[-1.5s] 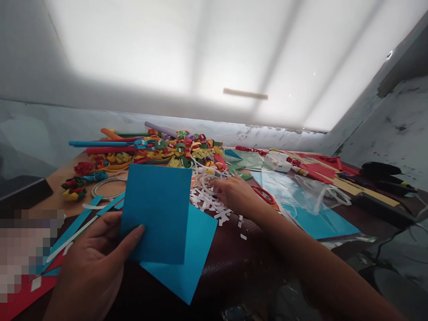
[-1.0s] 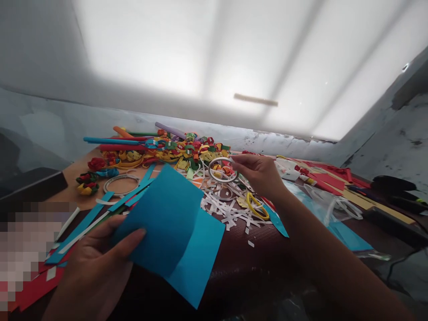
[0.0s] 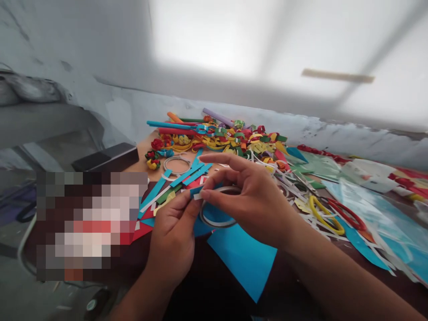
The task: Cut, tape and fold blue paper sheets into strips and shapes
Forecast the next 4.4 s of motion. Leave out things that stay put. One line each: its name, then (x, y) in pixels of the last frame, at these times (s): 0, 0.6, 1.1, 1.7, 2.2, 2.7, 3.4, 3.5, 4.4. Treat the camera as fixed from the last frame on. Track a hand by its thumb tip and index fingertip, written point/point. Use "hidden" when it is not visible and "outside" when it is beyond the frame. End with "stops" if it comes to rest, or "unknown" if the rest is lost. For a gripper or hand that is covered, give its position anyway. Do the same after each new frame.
blue paper sheet: (203, 223) (207, 223) (205, 220) (206, 221) (203, 220) (203, 216) (211, 222) (210, 219) (215, 201)
white tape roll: (219, 208) (217, 207) (214, 207) (215, 209) (226, 205) (239, 188) (234, 187) (235, 190) (238, 221)
left hand: (207, 193)/(209, 182) (205, 195)/(211, 188) (203, 195)/(210, 191) (204, 196)/(210, 188) (189, 195)/(200, 195) (187, 191)/(192, 191) (215, 201)/(205, 186) (211, 197)/(205, 188) (206, 203)/(208, 202)
right hand: (202, 196)/(196, 160) (200, 192)/(198, 160) (199, 191)/(198, 162) (200, 192)/(199, 162) (207, 190)/(201, 171) (213, 187)/(211, 168) (210, 191)/(214, 186) (209, 193)/(213, 186) (211, 210)/(216, 220)

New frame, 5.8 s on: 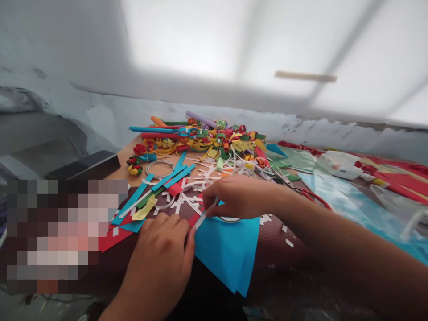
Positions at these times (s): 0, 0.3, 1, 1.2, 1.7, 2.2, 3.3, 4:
blue paper sheet: (219, 247) (214, 246) (214, 258) (214, 245) (208, 251) (206, 257) (206, 257) (212, 254)
white tape roll: (229, 210) (231, 208) (225, 217) (223, 204) (183, 200) (170, 208) (146, 220) (128, 244)
left hand: (191, 228)/(190, 246) (190, 227)/(187, 247) (215, 207)/(204, 175) (217, 198)/(206, 182) (187, 197)/(183, 199) (175, 210)/(176, 213) (160, 220)/(158, 218) (150, 227)/(143, 212)
right hand: (211, 213)/(208, 212) (210, 205)/(208, 206) (200, 191)/(209, 188) (210, 163)/(215, 173) (193, 212)/(193, 212) (187, 216)/(189, 212) (189, 217)/(191, 214) (188, 216)/(186, 202)

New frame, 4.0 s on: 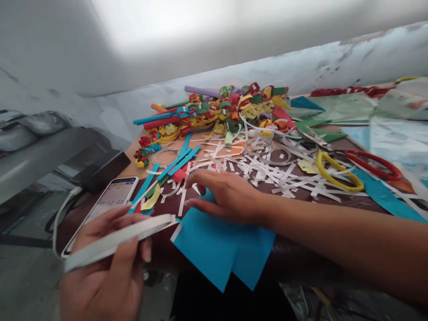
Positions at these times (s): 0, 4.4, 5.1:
blue paper sheet: (211, 243) hidden (223, 203)
white tape roll: (120, 241) (242, 140) (234, 135)
right hand: (186, 204)/(185, 189) (233, 115)/(226, 122) (233, 108)/(226, 115)

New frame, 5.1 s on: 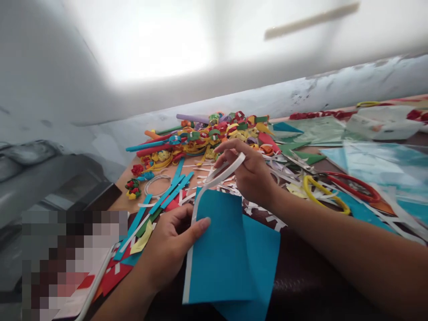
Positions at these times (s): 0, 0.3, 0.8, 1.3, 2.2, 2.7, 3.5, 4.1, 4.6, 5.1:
blue paper sheet: (219, 248) (215, 236) (182, 187) (193, 182) (200, 195) (194, 187) (209, 197) (214, 213) (215, 212) (211, 214)
white tape roll: (226, 171) (227, 174) (206, 177) (215, 184) hidden hidden hidden hidden hidden hidden
left hand: (215, 217)/(209, 224) (212, 204)/(211, 209) (172, 174)/(177, 171) (185, 174)/(186, 171) (192, 179)/(195, 177) (183, 181)/(185, 177) (205, 178)/(208, 177) (216, 185)/(218, 189) (219, 191)/(219, 189) (213, 181)/(216, 189)
right hand: (223, 148)/(217, 153) (227, 151)/(215, 154) (214, 191)/(209, 193) (201, 189)/(211, 195) (207, 178)/(216, 189) (194, 197)/(205, 203) (207, 165)/(216, 165) (210, 162)/(215, 162) (211, 161)/(216, 162) (211, 163)/(212, 163)

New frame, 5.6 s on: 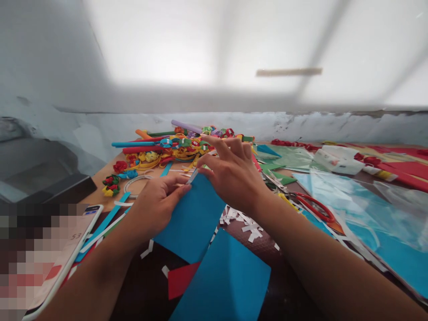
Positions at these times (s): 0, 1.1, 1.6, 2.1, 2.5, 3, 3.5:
blue paper sheet: (191, 219) (182, 165) (195, 185) (197, 203) (194, 224) (243, 222) (217, 183)
blue paper sheet: (224, 281) hidden (181, 245) stops
white tape roll: hidden hidden hidden hidden (228, 162) (247, 156) (195, 125)
right hand: (200, 166)/(200, 170) (224, 141)/(219, 143) (215, 149)/(208, 152) (205, 172)/(198, 125) (223, 137)/(217, 148) (260, 113)/(237, 127) (289, 193)/(303, 194)

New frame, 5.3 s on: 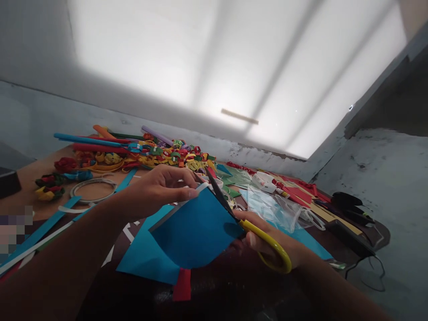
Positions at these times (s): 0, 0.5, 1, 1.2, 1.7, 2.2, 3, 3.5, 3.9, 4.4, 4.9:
blue paper sheet: (197, 230) (199, 239) (198, 240) (199, 240) (197, 240) (197, 246) (192, 247) (193, 243) (196, 235) (205, 232) (154, 241)
yellow-handled scissors: (246, 226) (242, 230) (239, 228) (239, 228) (238, 227) (236, 228) (236, 228) (239, 219) (241, 214) (248, 238) hidden
left hand: (202, 192)/(194, 199) (206, 200)/(202, 207) (206, 200)/(200, 206) (205, 200)/(200, 205) (205, 200)/(199, 205) (206, 202)/(201, 207) (206, 205)/(201, 210) (202, 201)/(198, 205) (201, 195)/(191, 202) (205, 193)/(194, 200) (128, 196)/(110, 185)
right hand: (240, 236)/(218, 214) (238, 242)/(216, 242) (233, 235)/(209, 237) (235, 234)/(212, 242) (236, 234)/(204, 235) (229, 233)/(215, 249) (229, 239)/(227, 253) unknown

